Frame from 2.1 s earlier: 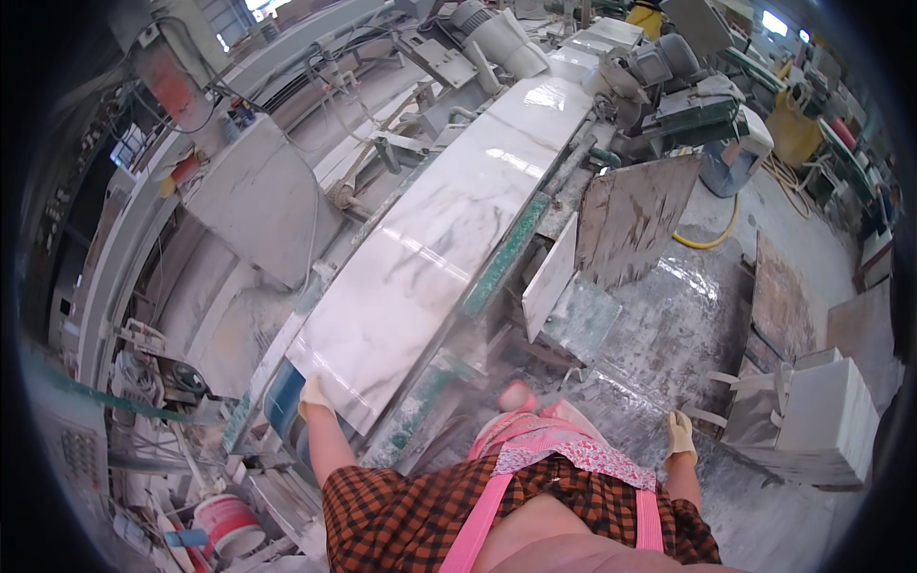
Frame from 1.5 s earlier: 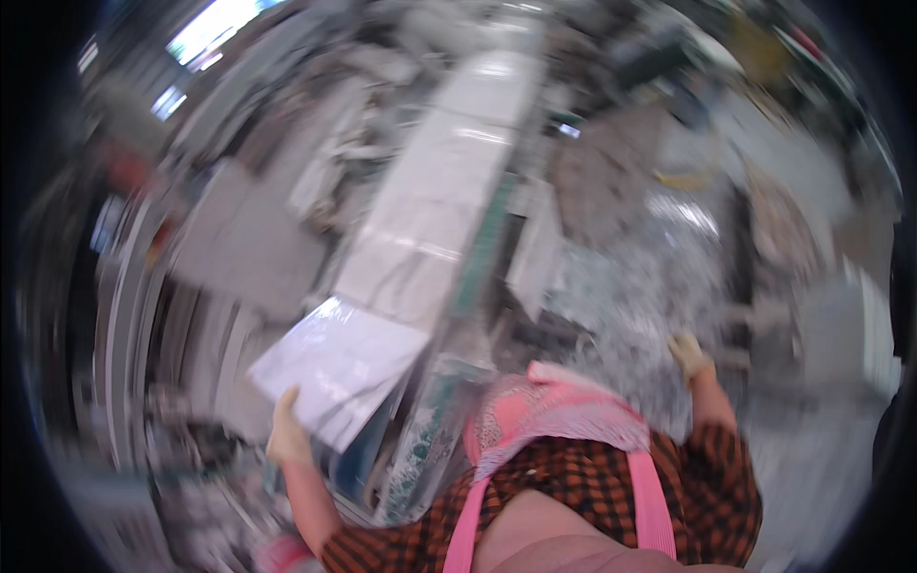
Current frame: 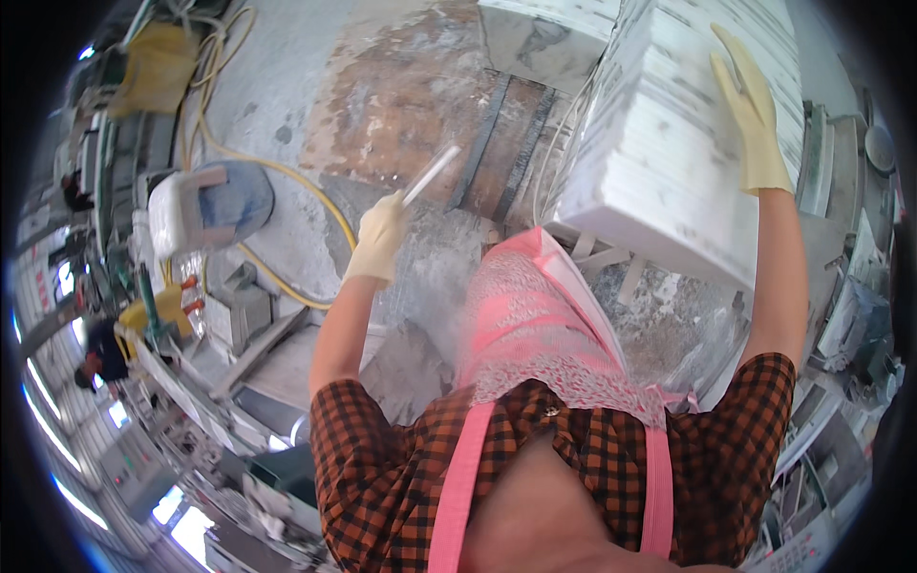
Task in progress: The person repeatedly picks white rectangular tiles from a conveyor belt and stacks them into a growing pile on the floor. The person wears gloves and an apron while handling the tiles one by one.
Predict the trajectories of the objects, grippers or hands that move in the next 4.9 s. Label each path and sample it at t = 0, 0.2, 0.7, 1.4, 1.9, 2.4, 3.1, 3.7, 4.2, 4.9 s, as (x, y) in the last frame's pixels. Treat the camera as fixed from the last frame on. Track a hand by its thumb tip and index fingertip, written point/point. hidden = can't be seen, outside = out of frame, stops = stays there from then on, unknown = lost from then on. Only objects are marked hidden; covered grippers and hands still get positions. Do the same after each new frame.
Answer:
white marble tile: (418, 186) (451, 115) (510, 77) (525, 54) (522, 84) (524, 88) (535, 60) (539, 58) (540, 55) (541, 51)
left hand: (406, 208)/(402, 199) (445, 126)/(452, 121) (505, 74)/(510, 75) (459, 40)/(453, 25) (477, 73)/(476, 67) (481, 81)/(481, 72) (489, 49)/(488, 61) (485, 15)/(484, 29) (487, 12)/(486, 29) (485, 11)/(492, 23)
right hand: (711, 59)/(712, 33) (691, 46)/(693, 20) (683, 38)/(682, 18) (687, 45)/(686, 25) (700, 65)/(711, 50) (703, 68)/(718, 58) (689, 43)/(688, 17) (684, 42)/(691, 23) (690, 45)/(694, 23) (690, 49)/(696, 24)

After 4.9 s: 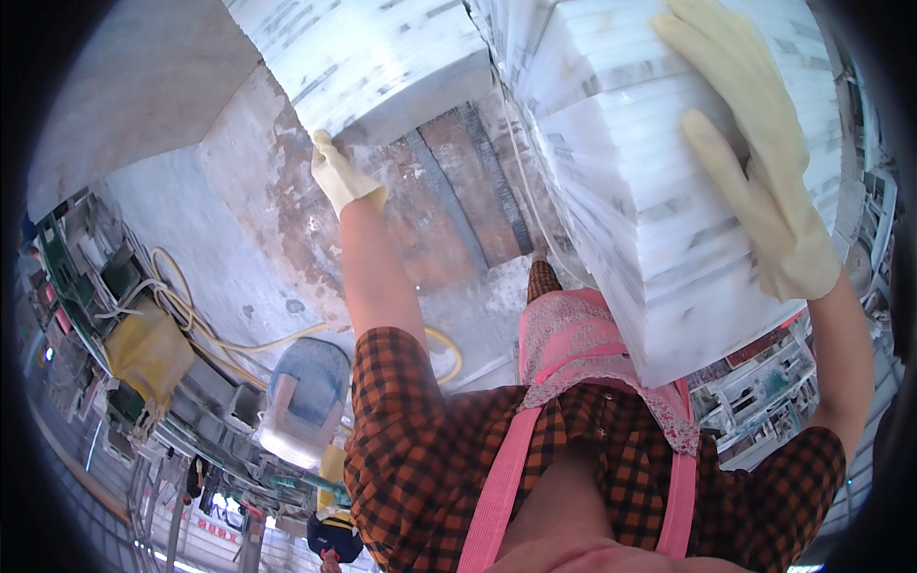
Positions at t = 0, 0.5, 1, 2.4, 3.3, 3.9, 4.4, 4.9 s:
white marble tile: (418, 103) (421, 109) (415, 115) (412, 110) (411, 109) (409, 110) (411, 105) (398, 113)
left hand: (319, 135)/(340, 128) (317, 135)/(338, 127) (318, 132)/(335, 127) (500, 69)/(515, 65) (512, 63)/(522, 61) (507, 72)/(514, 70) (514, 74)/(517, 71) (471, 116)/(462, 106)

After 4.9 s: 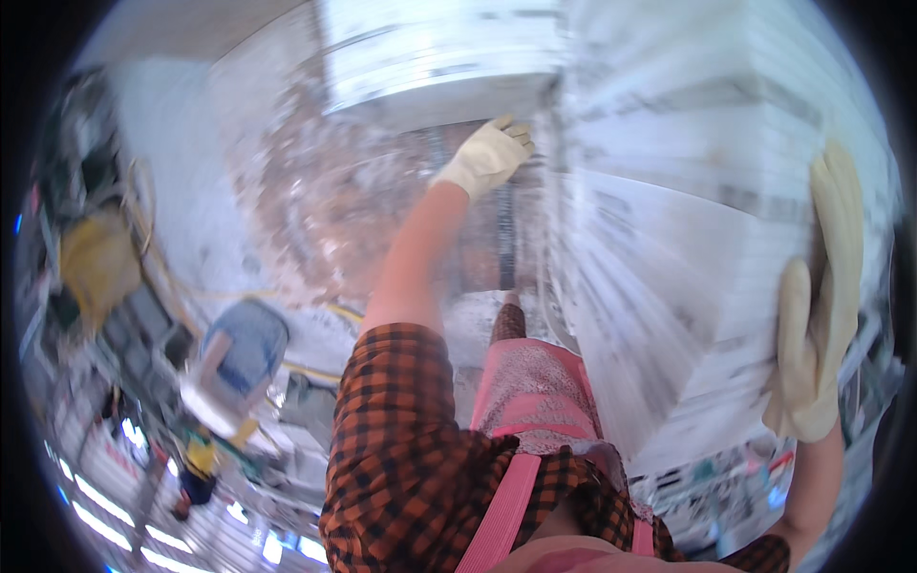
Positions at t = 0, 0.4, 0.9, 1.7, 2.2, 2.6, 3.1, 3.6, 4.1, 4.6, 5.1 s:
white marble tile: (444, 103) (434, 107) (444, 100) (446, 102) (431, 141) stops
left hand: (513, 134)/(505, 120) (336, 112)/(354, 101) (355, 107)/(362, 101) (362, 112)/(358, 106) (398, 132)/(371, 126) (435, 339)/(433, 335) (547, 442)/(546, 438) (593, 520)/(594, 519) (624, 505)/(627, 507) (622, 504)/(623, 506) (662, 501)/(668, 500)

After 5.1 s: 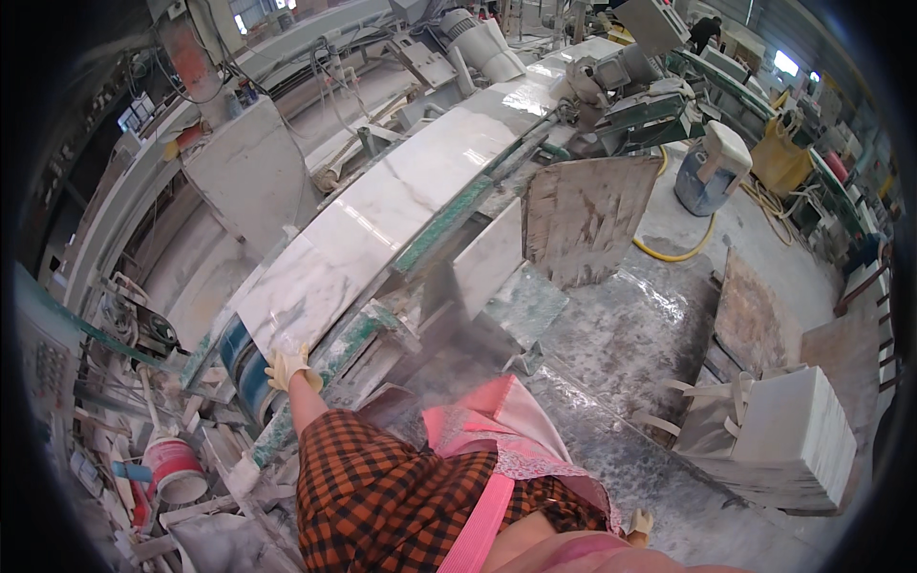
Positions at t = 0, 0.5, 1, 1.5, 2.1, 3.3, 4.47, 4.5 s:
white marble tile: (294, 304) (289, 314) (289, 324) (267, 278) (345, 186) (796, 300) (821, 328) (822, 328)
left hand: (310, 346)/(281, 349) (282, 340)/(263, 349) (257, 331)/(259, 329) (231, 273)/(234, 278) (327, 164)/(306, 178) (775, 299)/(775, 304) (797, 333)/(800, 336) (797, 329)/(801, 332)
right hand: (635, 506)/(637, 509) (646, 451)/(650, 446) (602, 398)/(609, 390) (559, 367)/(566, 365) (712, 310)/(705, 325) (846, 347)/(851, 348) stops

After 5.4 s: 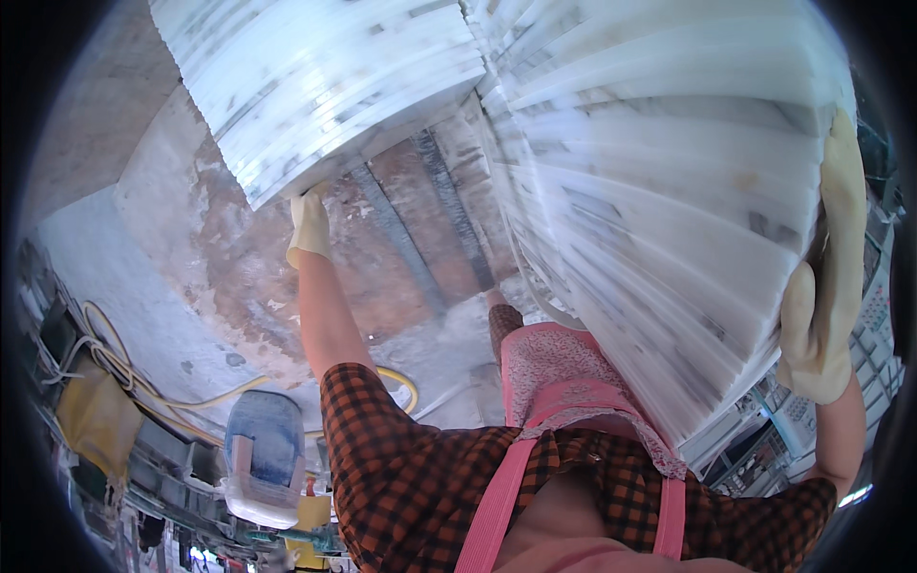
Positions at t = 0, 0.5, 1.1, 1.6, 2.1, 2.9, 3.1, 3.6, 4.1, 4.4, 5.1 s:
white marble tile: (375, 140) (369, 146) (385, 122) stops
white marble tile: (614, 473) (614, 473) (614, 473) (614, 473) (614, 473) (598, 460) (594, 466) (606, 490) (616, 508) (596, 536) (385, 457)
left hand: (322, 184)/(309, 172) (318, 183)/(309, 172) (417, 290)/(401, 288) (467, 468)/(463, 463) (597, 446)/(599, 439) (621, 464)/(625, 455) (619, 472)/(617, 462) (621, 503)/(614, 499) (625, 519)/(620, 517) (608, 542)/(603, 544) (435, 498)/(421, 497)
right hand: (801, 260)/(809, 136) (806, 281)/(822, 146) (814, 285)/(853, 195) (770, 181)/(819, 114) (378, 416)/(352, 415) (548, 415)/(531, 411) (550, 429)/(533, 427) (545, 425)/(533, 423) (554, 446)/(543, 439) (559, 458)/(545, 446) (790, 421)/(814, 411)

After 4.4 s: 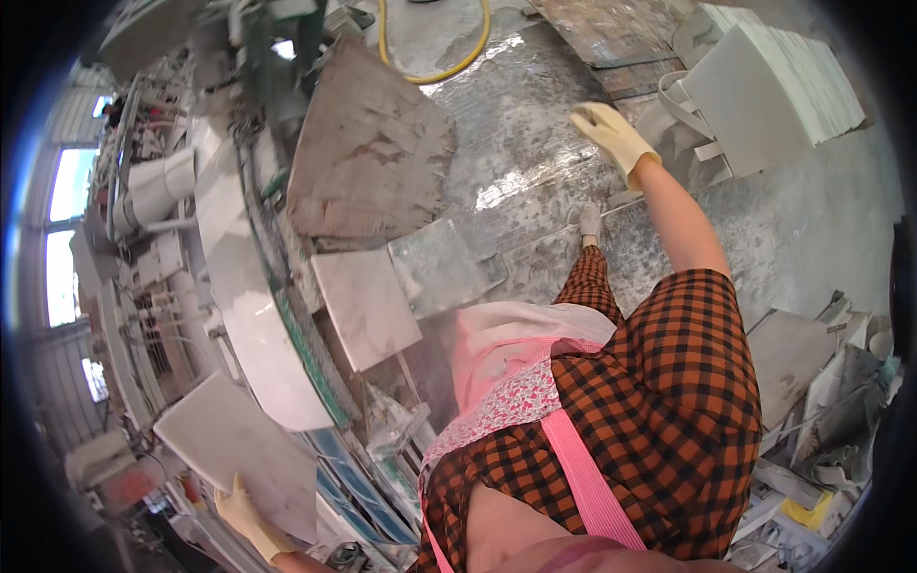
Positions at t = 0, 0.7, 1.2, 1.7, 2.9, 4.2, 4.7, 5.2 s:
white marble tile: (241, 451) outside outside (702, 13) (672, 55) (717, 7) stops
left hand: (237, 471)/(228, 466) outside (664, 3)/(666, 6) (687, 20)/(688, 23) (639, 23)/(641, 26) outside outside outside
right hand: (572, 117)/(575, 107) (799, 32)/(800, 24) stops

